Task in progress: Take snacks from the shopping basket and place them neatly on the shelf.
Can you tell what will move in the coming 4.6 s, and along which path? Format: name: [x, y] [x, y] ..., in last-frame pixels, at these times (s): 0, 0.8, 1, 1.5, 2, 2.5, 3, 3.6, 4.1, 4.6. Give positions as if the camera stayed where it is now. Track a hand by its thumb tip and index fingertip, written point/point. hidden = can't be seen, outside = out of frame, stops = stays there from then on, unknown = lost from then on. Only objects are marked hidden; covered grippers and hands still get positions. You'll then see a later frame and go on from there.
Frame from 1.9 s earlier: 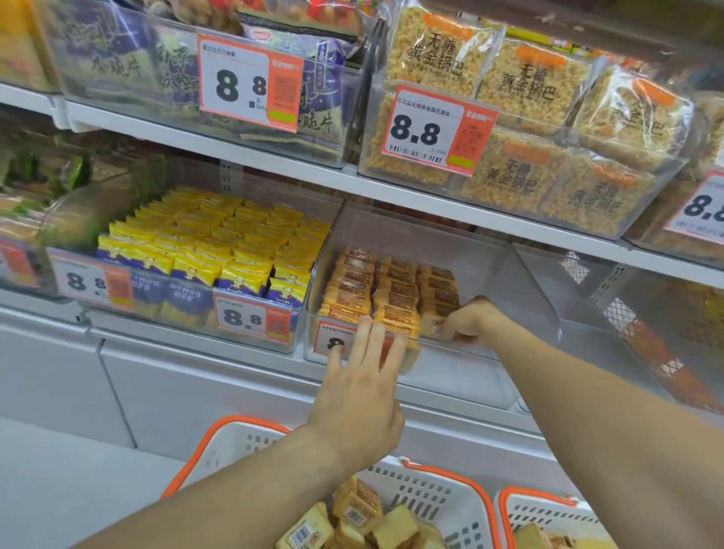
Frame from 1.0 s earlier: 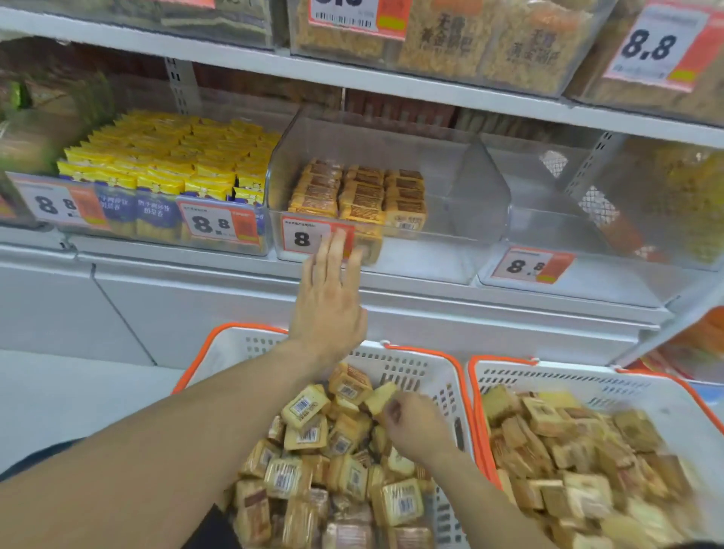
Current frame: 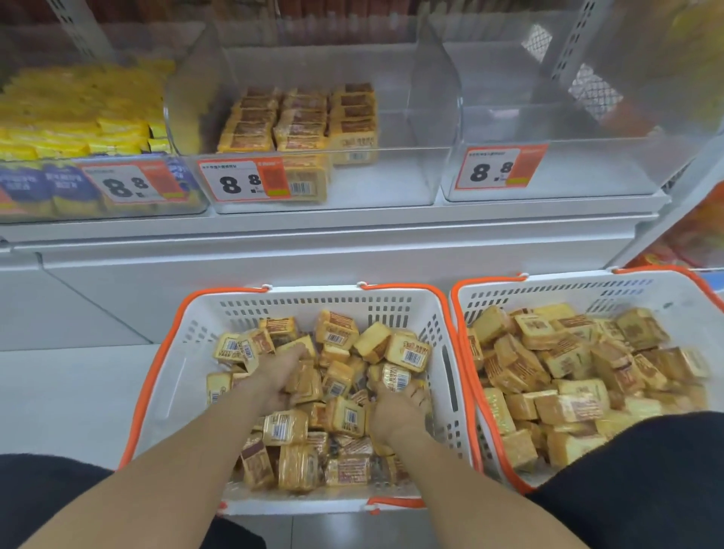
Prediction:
small yellow wrapped cake: [303, 379] [290, 235] [303, 248] [337, 232] [338, 227] [354, 204] [357, 104] [355, 149] stops
small yellow wrapped cake: [389, 379] [380, 287] [395, 261] [372, 221] [351, 253] [351, 244] [354, 130] [359, 174] stops
left hand: [316, 355]/[303, 365] [300, 203]/[310, 224] [304, 213]/[318, 253] [336, 203]/[362, 222] [342, 215]/[364, 241] [324, 193]/[349, 223] [301, 225]/[300, 187] [309, 217]/[303, 199] [303, 232]/[296, 217] [334, 405]/[335, 390]
right hand: [375, 402]/[375, 379] [380, 267]/[357, 274] [404, 251]/[383, 211] [359, 235]/[384, 210] [361, 236]/[376, 260] [359, 247]/[354, 195] [360, 128]/[361, 88] [348, 153]/[373, 155] [355, 79]/[346, 72] [411, 417]/[413, 412]

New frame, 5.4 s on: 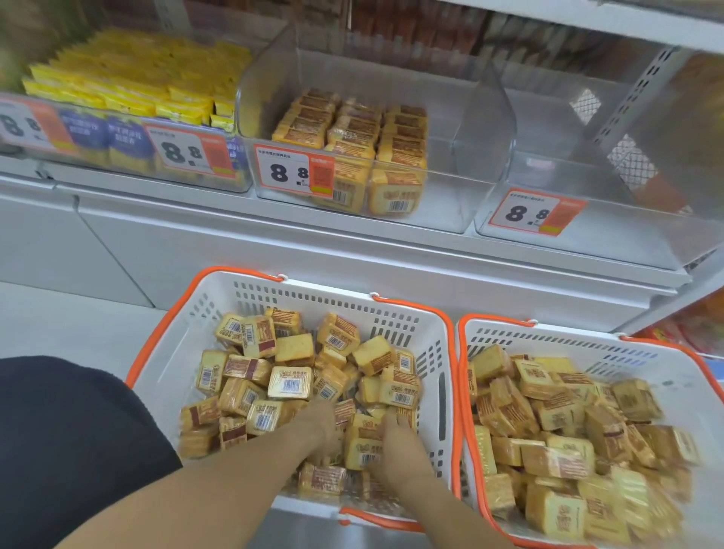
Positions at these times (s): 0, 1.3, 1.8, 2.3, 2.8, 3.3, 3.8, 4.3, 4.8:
small yellow wrapped cake: [339, 417] [391, 238] [395, 242] [398, 282] [460, 204] [458, 89] [446, 87] [432, 107] [432, 111]
small yellow wrapped cake: [364, 441] [455, 217] [420, 271] [418, 252] [445, 230] [454, 113] [445, 111] [435, 129] [433, 135]
left hand: [330, 444]/[329, 426] [390, 221]/[387, 233] [436, 247]/[413, 250] [418, 238]/[419, 260] [400, 181]/[410, 178] [399, 123]/[395, 91] [424, 129]/[409, 106] [425, 127]/[409, 102] [424, 131]/[399, 108]
right hand: [367, 462]/[380, 423] [467, 241]/[456, 213] [403, 263]/[418, 250] [424, 226]/[398, 229] [427, 249]/[429, 177] [462, 133]/[453, 57] [447, 129]/[446, 64] [450, 139]/[436, 86] [434, 156]/[441, 94]

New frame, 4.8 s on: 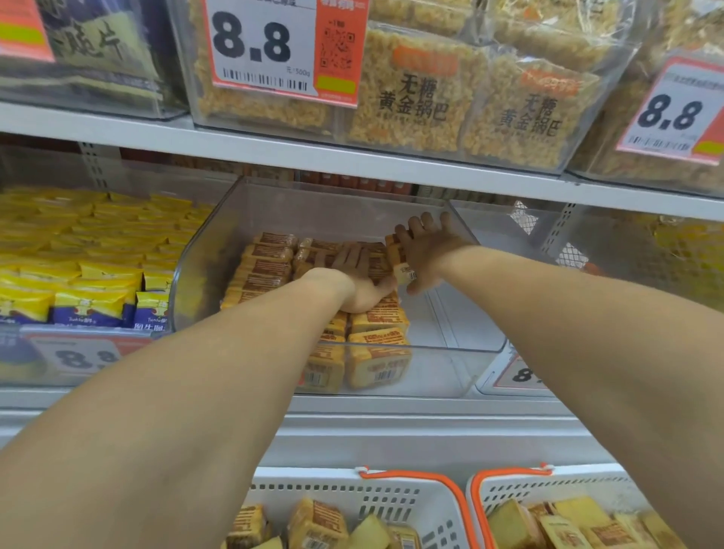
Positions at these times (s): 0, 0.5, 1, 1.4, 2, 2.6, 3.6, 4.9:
small yellow wrapped cake: [402, 269] [398, 266] [399, 268] [407, 273] [422, 283] stops
small yellow wrapped cake: hidden hidden hidden hidden hidden hidden outside [318, 464]
small yellow wrapped cake: hidden hidden hidden hidden outside hidden outside [403, 470]
left hand: [396, 276]/[362, 246] [392, 277]/[361, 247] [390, 277]/[362, 247] [394, 279]/[366, 245] [343, 546]/[346, 546] outside outside [353, 479]/[356, 475]
right hand: [407, 293]/[403, 229] [416, 287]/[410, 235] [409, 271]/[405, 236] [411, 297]/[387, 280] outside outside outside [402, 533]/[415, 441]

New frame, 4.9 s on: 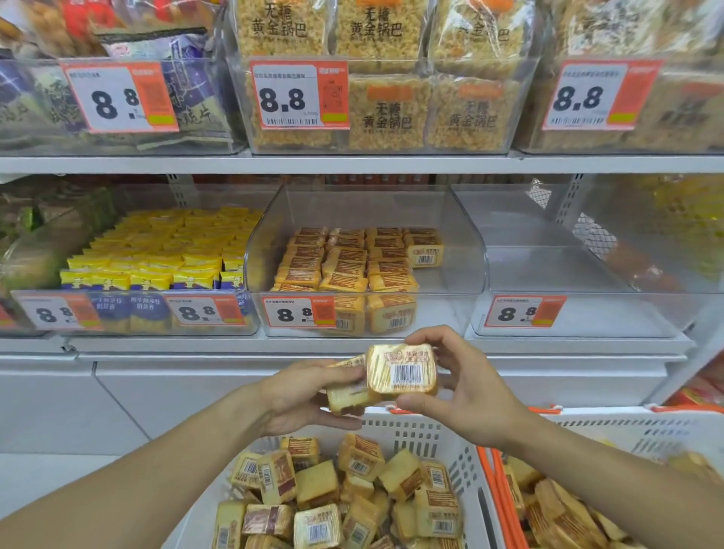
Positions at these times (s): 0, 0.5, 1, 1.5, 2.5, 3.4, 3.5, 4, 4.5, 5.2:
small yellow wrapped cake: [351, 386] [369, 424] [401, 326] [425, 247] [420, 253] [426, 252] stops
small yellow wrapped cake: [402, 369] [385, 390] [408, 352] [427, 263] [417, 270] [431, 276] stops
small yellow wrapped cake: hidden hidden hidden hidden hidden hidden hidden outside [370, 389] [363, 354]
small yellow wrapped cake: hidden hidden hidden hidden hidden hidden hidden outside [455, 371] [440, 345]
left hand: [368, 375]/[374, 383] [387, 377]/[396, 397] [349, 309]/[351, 307] [357, 367]/[357, 300] [355, 361]/[358, 297] outside outside outside/[337, 542] [359, 347]/[393, 380] [381, 337]/[385, 338]
right hand: [398, 401]/[407, 347] [387, 398]/[382, 371] [401, 357]/[391, 304] [421, 278]/[420, 244] [417, 268]/[412, 252] outside outside outside [436, 335]/[433, 370] [430, 396]/[428, 324]

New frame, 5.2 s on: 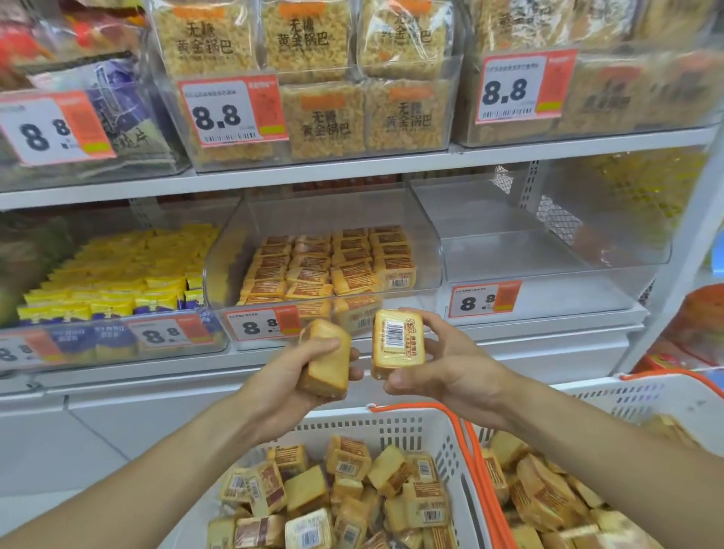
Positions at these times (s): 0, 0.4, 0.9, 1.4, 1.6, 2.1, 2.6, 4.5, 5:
small yellow wrapped cake: [326, 359] [318, 384] [329, 389] [354, 423] [345, 408] [387, 272] [390, 264] [387, 274] [396, 278]
small yellow wrapped cake: [398, 342] [395, 346] [387, 367] [363, 379] [350, 364] [391, 300] [395, 277] [397, 299] [401, 303]
left hand: [341, 341]/[348, 340] [346, 413]/[339, 358] [351, 434]/[358, 331] [358, 433]/[359, 330] [360, 410]/[351, 331] [355, 345]/[335, 277] [323, 357]/[323, 295] [324, 357]/[324, 296] [330, 474]/[336, 460]
right hand: [390, 393]/[387, 323] [380, 380]/[379, 331] [398, 419]/[361, 344] [388, 405]/[355, 361] [387, 372]/[357, 340] [384, 330]/[378, 267] [402, 290]/[386, 253] [394, 272]/[385, 277] [390, 485]/[384, 491]

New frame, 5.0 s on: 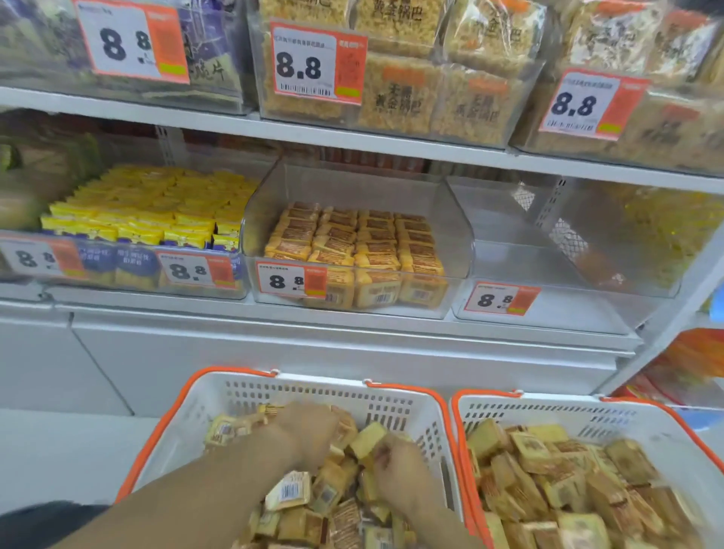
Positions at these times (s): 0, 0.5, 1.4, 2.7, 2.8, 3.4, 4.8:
small yellow wrapped cake: hidden hidden outside [347, 352] [355, 350] [383, 352] [304, 184]
small yellow wrapped cake: hidden hidden outside [419, 356] [423, 343] [397, 329] [301, 200]
left hand: [326, 434]/[332, 424] outside outside [359, 379]/[334, 346] [365, 354]/[335, 338] [400, 320]/[407, 339] [323, 322]/[292, 250]
right hand: [379, 455]/[372, 460] outside outside [437, 345]/[434, 336] [445, 326]/[431, 330] [420, 311]/[409, 328] [295, 206]/[312, 192]

